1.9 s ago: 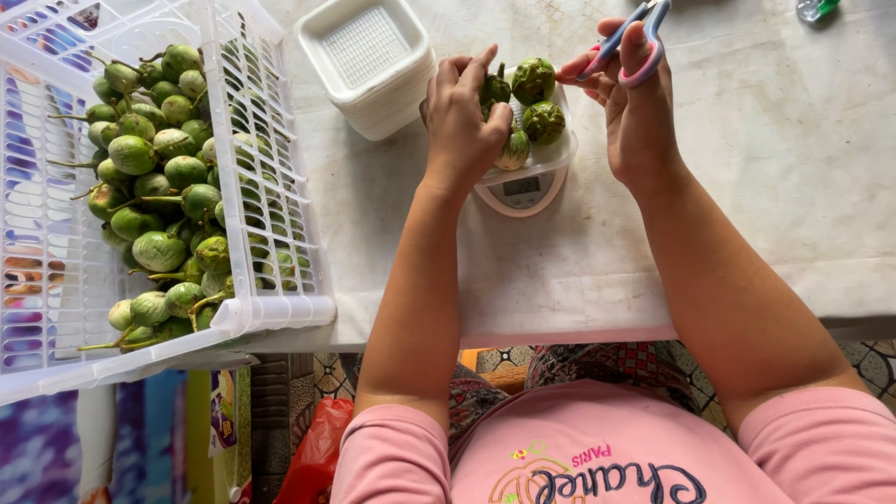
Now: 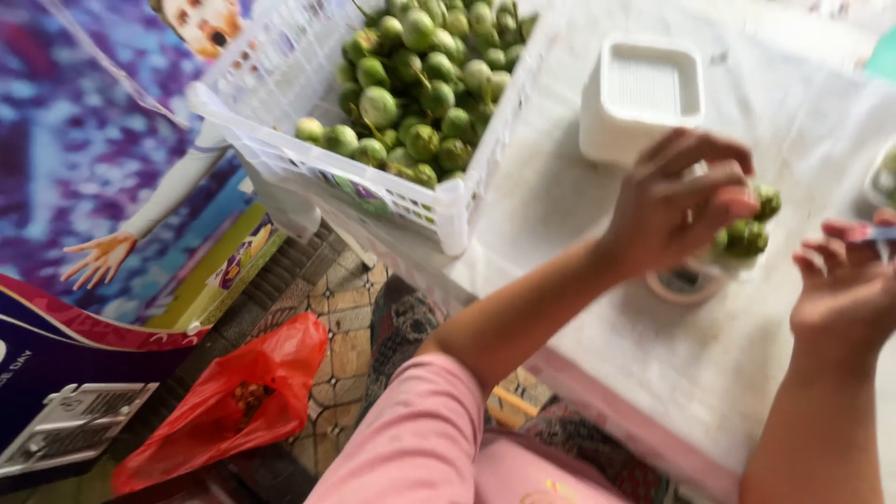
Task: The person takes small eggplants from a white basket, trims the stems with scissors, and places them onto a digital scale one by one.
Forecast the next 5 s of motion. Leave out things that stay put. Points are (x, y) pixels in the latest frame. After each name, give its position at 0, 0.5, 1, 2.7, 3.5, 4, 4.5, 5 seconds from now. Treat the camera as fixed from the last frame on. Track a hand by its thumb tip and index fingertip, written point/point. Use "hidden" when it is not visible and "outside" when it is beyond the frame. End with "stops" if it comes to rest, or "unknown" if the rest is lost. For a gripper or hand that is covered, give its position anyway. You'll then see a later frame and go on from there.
blue and pink scissors: (875, 232) hidden hidden outside hidden hidden (893, 258) (872, 217)
small round green eggplant: hidden hidden hidden hidden (764, 215) (764, 215) (749, 204) (880, 128)
left hand: (741, 201)/(743, 200) outside (417, 40)/(420, 22) unknown
right hand: (889, 245)/(876, 225) (843, 238)/(824, 228) (838, 248)/(827, 229) outside/(893, 251) outside/(874, 261) outside/(873, 264) outside/(876, 264) (798, 260)/(881, 226)

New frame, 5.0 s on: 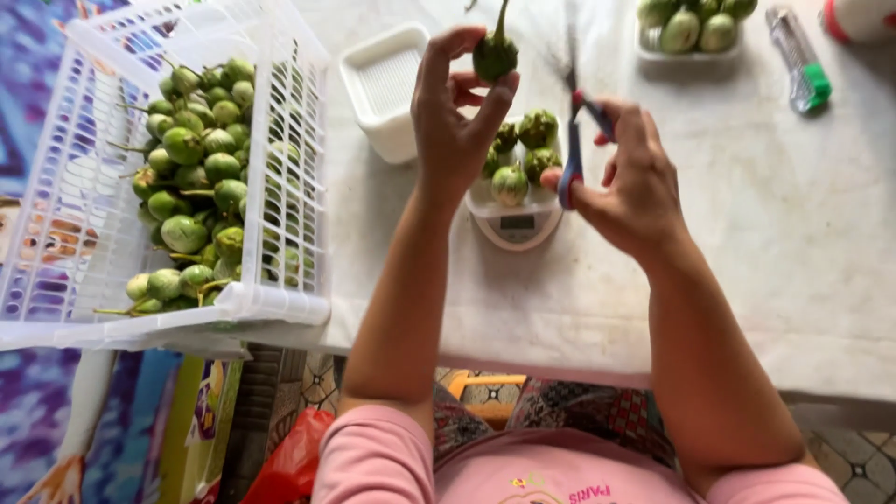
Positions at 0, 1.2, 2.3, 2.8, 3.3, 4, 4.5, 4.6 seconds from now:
blue and pink scissors: (575, 112) (571, 130) (647, 112) (629, 121) (626, 115) (673, 109) (694, 108) (694, 107)
white foam tray: (515, 171) (515, 171) (515, 171) (515, 171) (515, 171) (515, 171) (515, 171) (518, 190)
small round green eggplant: (494, 57) (506, 103) (501, 183) (501, 183) (500, 184) (516, 168) stops
left hand: (512, 80)/(484, 40) (528, 123)/(499, 80) unknown
right hand: (547, 178)/(591, 113) (554, 192)/(563, 177) (609, 122)/(612, 127) (590, 132)/(597, 140) (579, 137)/(587, 142) (626, 118)/(635, 123) (650, 110)/(656, 120) (650, 109)/(656, 120)

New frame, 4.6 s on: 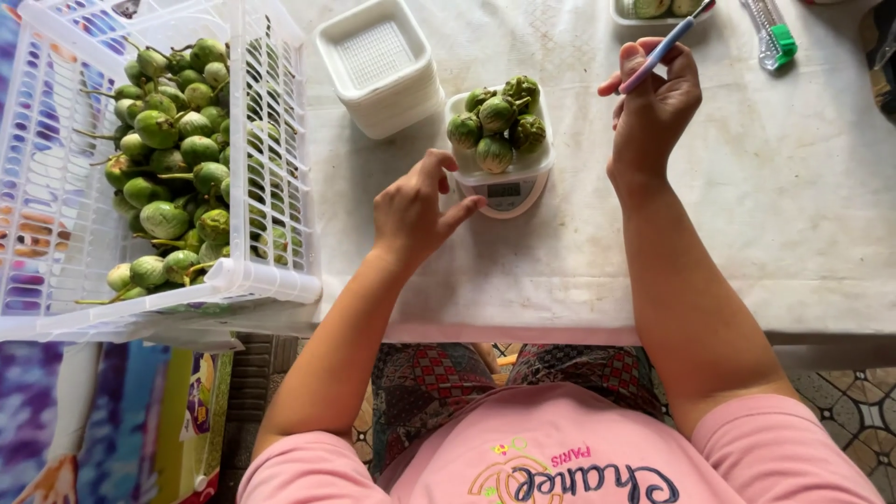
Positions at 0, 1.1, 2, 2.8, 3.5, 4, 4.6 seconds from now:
blue and pink scissors: (673, 36) (753, 17) (738, 26) (695, 29) (688, 20) (702, 10) (682, 61)
white foam tray: (500, 137) (496, 79) (545, 16) (565, 19) stops
white foam tray: (372, 48) (372, 48) (372, 48) (327, 60) (353, 2) (501, 122) (519, 127)
small round green eggplant: (497, 115) (494, 55) outside outside stops
left hand: (484, 200)/(445, 175) (451, 103)/(458, 93) (495, 32)/(489, 29) (289, 71)/(291, 62) (307, 4)/(322, 26) (460, 105)/(449, 120) (388, 187)/(400, 181)
right hand: (629, 41)/(636, 54) (688, 29)/(685, 38) (672, 34)/(672, 44) (642, 41)/(645, 56) (638, 35)/(644, 43) (644, 29)/(647, 44) (666, 49)/(668, 59)

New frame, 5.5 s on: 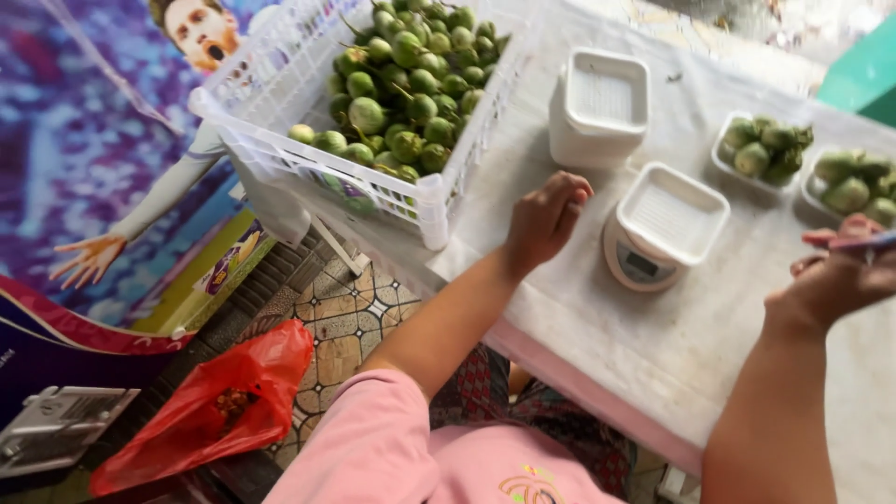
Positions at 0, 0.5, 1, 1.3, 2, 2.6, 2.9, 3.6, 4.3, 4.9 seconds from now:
blue and pink scissors: (871, 242) (854, 233) (851, 236) (845, 241) (836, 250) (895, 196) (856, 174) (845, 200) (857, 200) (778, 213)
small round green eggplant: hidden hidden hidden hidden hidden outside (736, 75) (729, 144) (732, 150) (739, 167)
left hand: (574, 194)/(586, 191) (592, 191)/(598, 191) (593, 195)/(602, 195) (558, 82)/(563, 52) (446, 109)/(468, 110) (488, 9)/outside (739, 122)/(748, 43) (728, 178)/(736, 111) (730, 181)/(746, 131) (739, 201)/(735, 134)
right hand: (852, 223)/(854, 225) (853, 216)/(848, 218) (851, 219)/(845, 229) (835, 243)/(821, 246) (836, 236)/(818, 241) (833, 192)/(839, 201) (783, 210)/(804, 193) (772, 233)/(802, 208) (772, 250)/(799, 212) (729, 270)/(737, 211)

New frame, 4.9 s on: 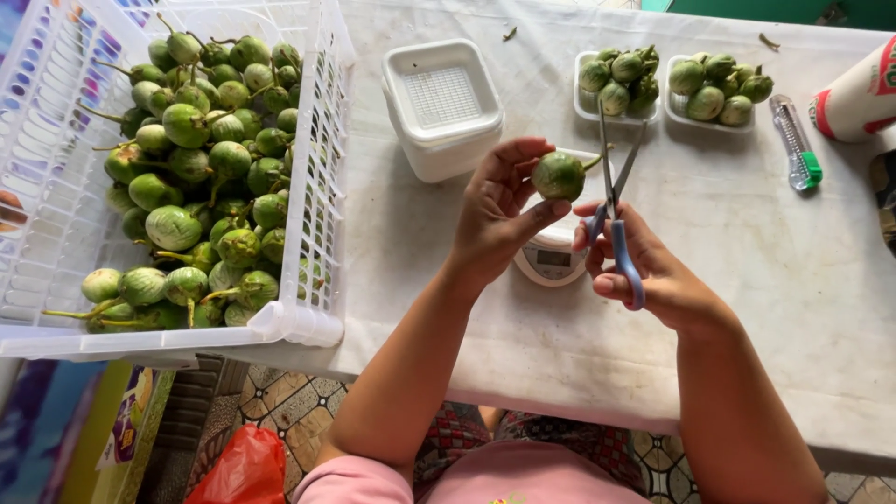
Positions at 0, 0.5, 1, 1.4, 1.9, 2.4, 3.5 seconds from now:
blue and pink scissors: (612, 206) (591, 203) (586, 199) (584, 195) (587, 200) (594, 190) (670, 152)
small round green eggplant: (559, 176) (540, 162) (547, 177) (542, 171) (547, 169) (532, 167) (536, 182)
left hand: (573, 211)/(541, 143) (530, 174)/(526, 141) (520, 159)/(538, 162) (541, 173)/(539, 142) (564, 194)/(549, 140) (541, 183)/(525, 138) (550, 190)/(537, 159)
right hand: (592, 284)/(579, 209) (583, 273)/(570, 218) (589, 253)/(567, 224) (562, 265)/(567, 214) (559, 270)/(566, 228) (564, 239)/(575, 234) (617, 173)/(632, 175)

